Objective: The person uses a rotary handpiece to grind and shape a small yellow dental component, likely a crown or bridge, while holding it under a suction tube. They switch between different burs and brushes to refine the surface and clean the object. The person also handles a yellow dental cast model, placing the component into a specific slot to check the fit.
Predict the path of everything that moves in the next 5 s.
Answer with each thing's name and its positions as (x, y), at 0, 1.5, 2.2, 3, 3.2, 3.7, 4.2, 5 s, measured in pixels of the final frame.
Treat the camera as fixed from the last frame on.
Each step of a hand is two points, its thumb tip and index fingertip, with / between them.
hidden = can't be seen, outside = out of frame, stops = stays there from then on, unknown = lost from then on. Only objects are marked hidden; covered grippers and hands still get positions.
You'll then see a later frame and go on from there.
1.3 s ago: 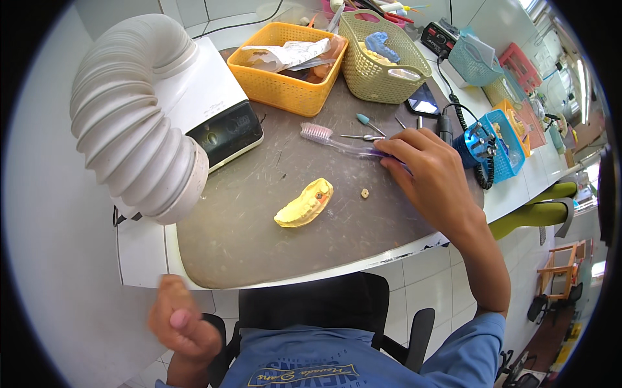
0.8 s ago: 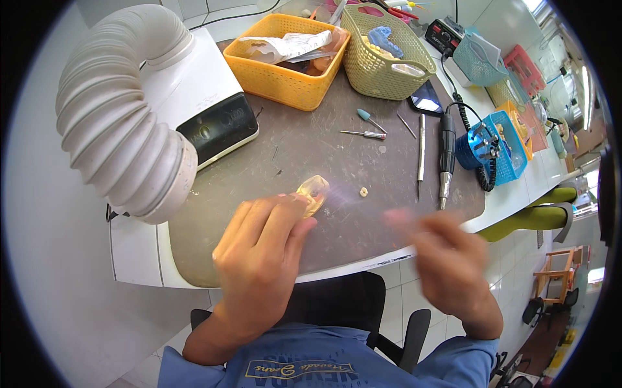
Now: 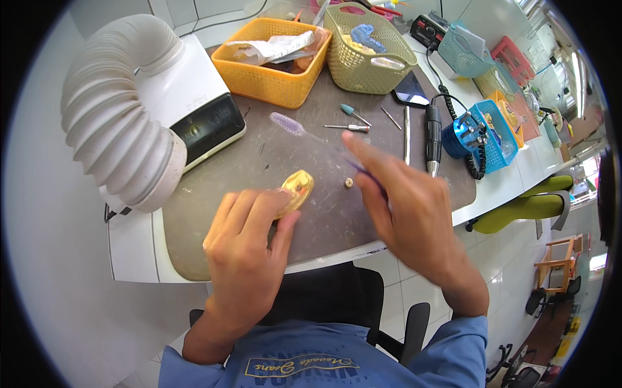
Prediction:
yellow half-arch dental cast: (294, 192) (262, 208) (262, 206) (279, 217) (282, 228) (280, 229) (384, 92) (288, 52)
small dental crown: (349, 182) (270, 202) (271, 197) (289, 222) (292, 234) (292, 234) (407, 99) hidden
left hand: (286, 216)/(284, 199) (256, 224)/(238, 175) (256, 218)/(247, 192) (289, 236)/(268, 202) (295, 248)/(281, 220) (290, 246)/(281, 217) (234, 242)/(226, 222) (231, 263)/(225, 236)
right hand: (368, 189)/(345, 151) (293, 204)/(269, 178) (286, 217)/(281, 192) (298, 234)/(293, 193) (300, 241)/(295, 203) (299, 248)/(296, 209) (400, 124)/(406, 84) (313, 58)/(316, 46)

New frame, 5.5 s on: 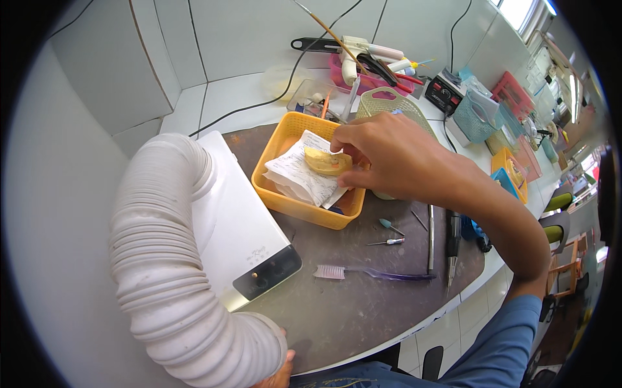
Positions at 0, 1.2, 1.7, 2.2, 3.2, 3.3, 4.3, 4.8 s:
yellow half-arch dental cast: (328, 162) (278, 170) stops
yellow full-arch dental cast: (401, 157) (401, 157) (401, 157) (401, 157) (436, 192) (425, 221) (320, 343) (321, 342)
white paper slip: (301, 173) (301, 173) (309, 158) stops
left hand: (283, 352)/(278, 335) (287, 355)/(279, 336) (284, 356)/(278, 339) (273, 349)/(270, 339) (279, 337)/(276, 331) (280, 337)/(278, 331) (307, 335)/(307, 313) (312, 335)/(318, 324)
right hand: (351, 179)/(345, 147) (301, 159)/(281, 150) (350, 112)/(331, 108) (426, 132)/(419, 127) (445, 191)/(448, 141) (441, 215)/(447, 161) (342, 338)/(342, 317) (343, 337)/(342, 318)

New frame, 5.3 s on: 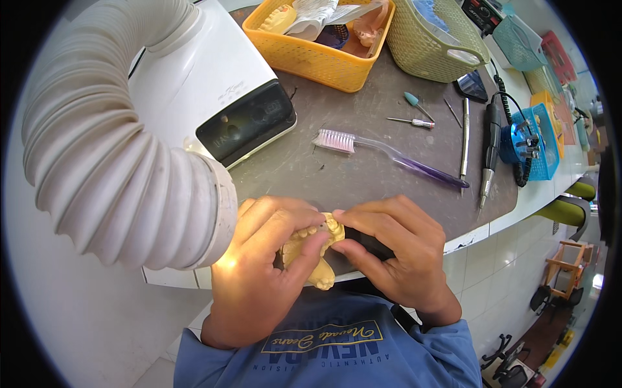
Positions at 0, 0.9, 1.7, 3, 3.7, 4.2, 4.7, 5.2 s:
yellow full-arch dental cast: (315, 248) (346, 208) stops
small dental crown: (322, 228) (307, 233) (300, 251) (301, 246) (292, 247) (285, 248) (286, 241) hidden
left hand: (315, 235)/(315, 224) (305, 238)/(285, 222) (296, 253)/(282, 248) (292, 251)/(279, 241) (298, 258)/(282, 245) (282, 254)/(265, 234) (288, 246)/(247, 182) unknown
right hand: (344, 243)/(345, 215) (379, 210)/(389, 188) (307, 255)/(311, 241) (302, 251)/(313, 235) (308, 260)/(298, 245) (304, 263)/(314, 256) (491, 178)/(495, 162) (482, 161)/(499, 133)

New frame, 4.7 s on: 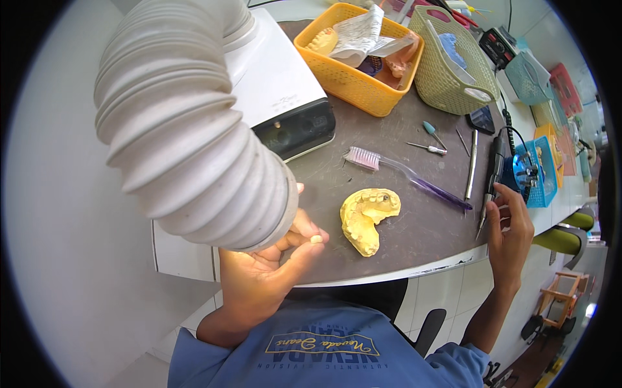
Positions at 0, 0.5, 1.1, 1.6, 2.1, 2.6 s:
black rotary handpiece: (494, 179) (498, 173) (558, 191) (567, 254) (511, 267) (489, 285)
right hand: (492, 202)/(497, 188) (486, 187)/(503, 162) (562, 207)/(564, 190) (564, 252)/(559, 244) (514, 271)/(502, 215) (457, 261)/(459, 238)

